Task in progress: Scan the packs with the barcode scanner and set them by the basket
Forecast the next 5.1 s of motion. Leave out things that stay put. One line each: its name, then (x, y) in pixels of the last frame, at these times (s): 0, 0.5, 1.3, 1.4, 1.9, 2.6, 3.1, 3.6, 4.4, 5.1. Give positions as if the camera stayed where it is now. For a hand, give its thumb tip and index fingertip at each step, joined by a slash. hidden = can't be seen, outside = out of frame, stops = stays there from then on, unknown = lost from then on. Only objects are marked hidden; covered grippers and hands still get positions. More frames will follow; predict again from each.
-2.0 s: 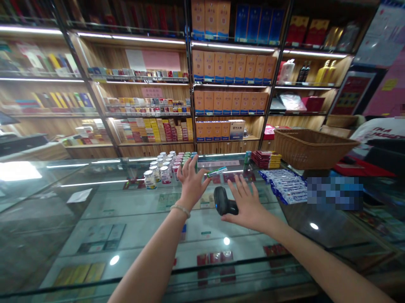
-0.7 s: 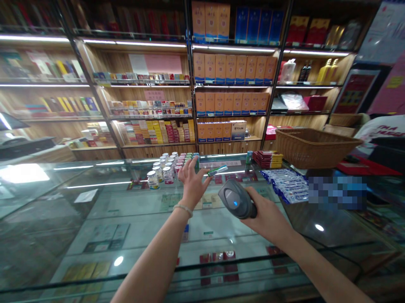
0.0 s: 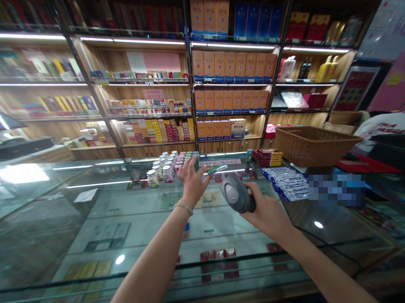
black handheld barcode scanner: (246, 199) (236, 201) (235, 203) stops
small green and blue gum pack: (216, 170) (217, 170) (218, 169) (219, 169) (224, 169) (231, 173) (228, 170) (230, 166) (256, 154) (253, 153)
left hand: (210, 175)/(208, 171) (210, 175)/(208, 171) (210, 175)/(209, 171) (211, 174)/(210, 170) (215, 175)/(215, 171) (222, 179)/(221, 178) (223, 178)/(220, 177) (227, 175)/(224, 175) (256, 161)/(251, 163) (252, 161)/(249, 162)
right hand: (242, 208)/(241, 190) (234, 211)/(232, 196) (232, 210)/(230, 190) (231, 191)/(232, 176) (227, 169)/(229, 167) (232, 177)/(229, 168) (231, 168)/(232, 159) (233, 165)/(231, 161) (260, 154)/(257, 152) (258, 156)/(254, 153)

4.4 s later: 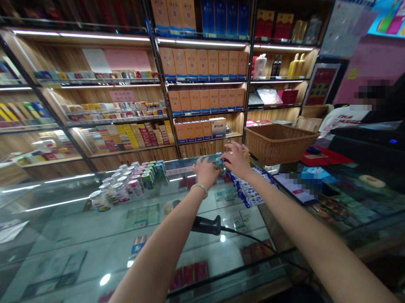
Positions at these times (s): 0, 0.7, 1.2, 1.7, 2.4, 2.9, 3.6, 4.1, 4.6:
left hand: (221, 169)/(218, 171) (221, 168)/(219, 169) (219, 165)/(218, 166) (218, 164)/(217, 166) (218, 164)/(216, 166) (218, 166)/(206, 156) (208, 160)/(198, 145) (179, 164)/(171, 150) (157, 183)/(151, 169)
right hand: (224, 162)/(221, 160) (225, 163)/(222, 160) (221, 161)/(221, 157) (220, 161)/(221, 155) (220, 161)/(221, 155) (220, 163)/(221, 152) (211, 161)/(213, 149) (199, 166)/(202, 153) (194, 179)/(197, 164)

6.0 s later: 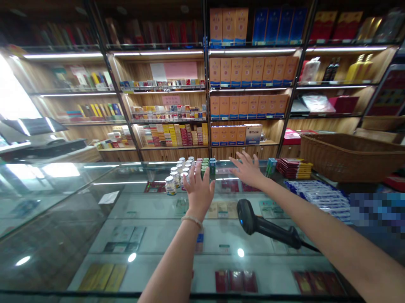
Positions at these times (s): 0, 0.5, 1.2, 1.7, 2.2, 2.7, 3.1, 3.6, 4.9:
small green and blue gum pack: (213, 167) (213, 167) (213, 167) (213, 169) (228, 168) (242, 169) (249, 171) (250, 176) (254, 181)
left hand: (212, 181)/(208, 169) (211, 182)/(208, 169) (212, 183)/(208, 170) (212, 183)/(207, 171) (219, 182)/(212, 171) (230, 183)/(223, 171) (234, 185)/(228, 172) (245, 187)/(238, 174) (241, 186)/(240, 177)
right hand: (231, 167)/(230, 159) (217, 168)/(216, 159) (214, 167)/(214, 164) (215, 166)/(216, 164) (227, 163)/(229, 162) (244, 161)/(246, 161) (254, 167)/(254, 167) (256, 169)/(253, 171) (261, 179)/(259, 176)

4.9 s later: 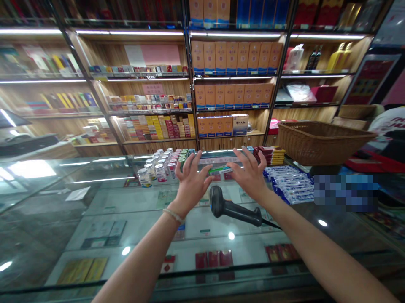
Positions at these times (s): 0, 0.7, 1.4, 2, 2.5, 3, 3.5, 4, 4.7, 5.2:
black handheld barcode scanner: (232, 209) (232, 209) (230, 208) (235, 187) (234, 187) (230, 194) (231, 194) (229, 192) (228, 197) (227, 200)
small green and blue gum pack: (220, 170) (217, 172) (214, 172) (206, 169) stops
left hand: (212, 177)/(210, 168) (209, 178)/(209, 173) (206, 176)/(205, 172) (199, 174)/(198, 169) stops
right hand: (231, 168)/(229, 165) (229, 172)/(225, 167) (222, 219)/(225, 196) (234, 195)/(231, 187) (227, 196)/(226, 184) (226, 206)/(224, 191) (226, 207)/(226, 191) (230, 199)/(228, 188) (226, 203)/(225, 192) (224, 208)/(223, 197)

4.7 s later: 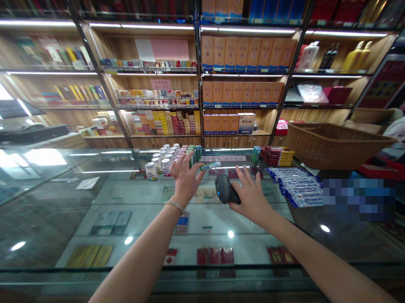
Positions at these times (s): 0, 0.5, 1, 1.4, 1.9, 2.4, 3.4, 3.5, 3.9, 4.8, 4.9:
small green and blue gum pack: (211, 166) (211, 166) (213, 166) (219, 167) (224, 168) (227, 172) (234, 164) (238, 161) (262, 155) stops
left hand: (203, 171)/(203, 166) (204, 171)/(203, 167) (206, 171)/(206, 166) (211, 172)/(211, 167) (218, 176)/(216, 166) (220, 179)/(219, 175) (231, 175)/(226, 176) (235, 172)/(230, 173) (258, 165)/(252, 165) (261, 164)/(256, 162) (261, 164)/(256, 162)
right hand: (232, 200)/(231, 189) (230, 206)/(229, 194) (230, 168)/(234, 161) (229, 167)/(230, 166) (232, 167)/(232, 164) (232, 170)/(230, 163) (238, 159)/(236, 156) (241, 155)/(240, 152) (263, 150)/(261, 147) (264, 153)/(262, 153) (265, 153)/(262, 153)

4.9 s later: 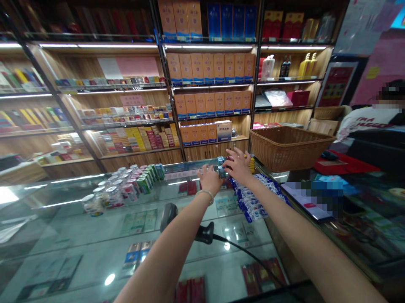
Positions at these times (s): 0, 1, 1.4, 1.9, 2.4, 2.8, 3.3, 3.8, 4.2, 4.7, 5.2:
left hand: (225, 179)/(221, 177) (223, 180)/(220, 178) (222, 178)/(220, 176) (220, 173)/(218, 171) (221, 172)/(218, 172) (217, 179)/(208, 162) (204, 173)/(194, 156) (173, 173)/(169, 155) unknown
right hand: (225, 168)/(223, 168) (231, 166)/(227, 166) (229, 167)/(225, 166) (223, 169)/(223, 163) (223, 169)/(223, 161) (222, 171)/(221, 159) (215, 170)/(216, 156) (199, 173)/(200, 157) (188, 186)/(191, 167) (187, 196)/(189, 177) (185, 200)/(186, 181)

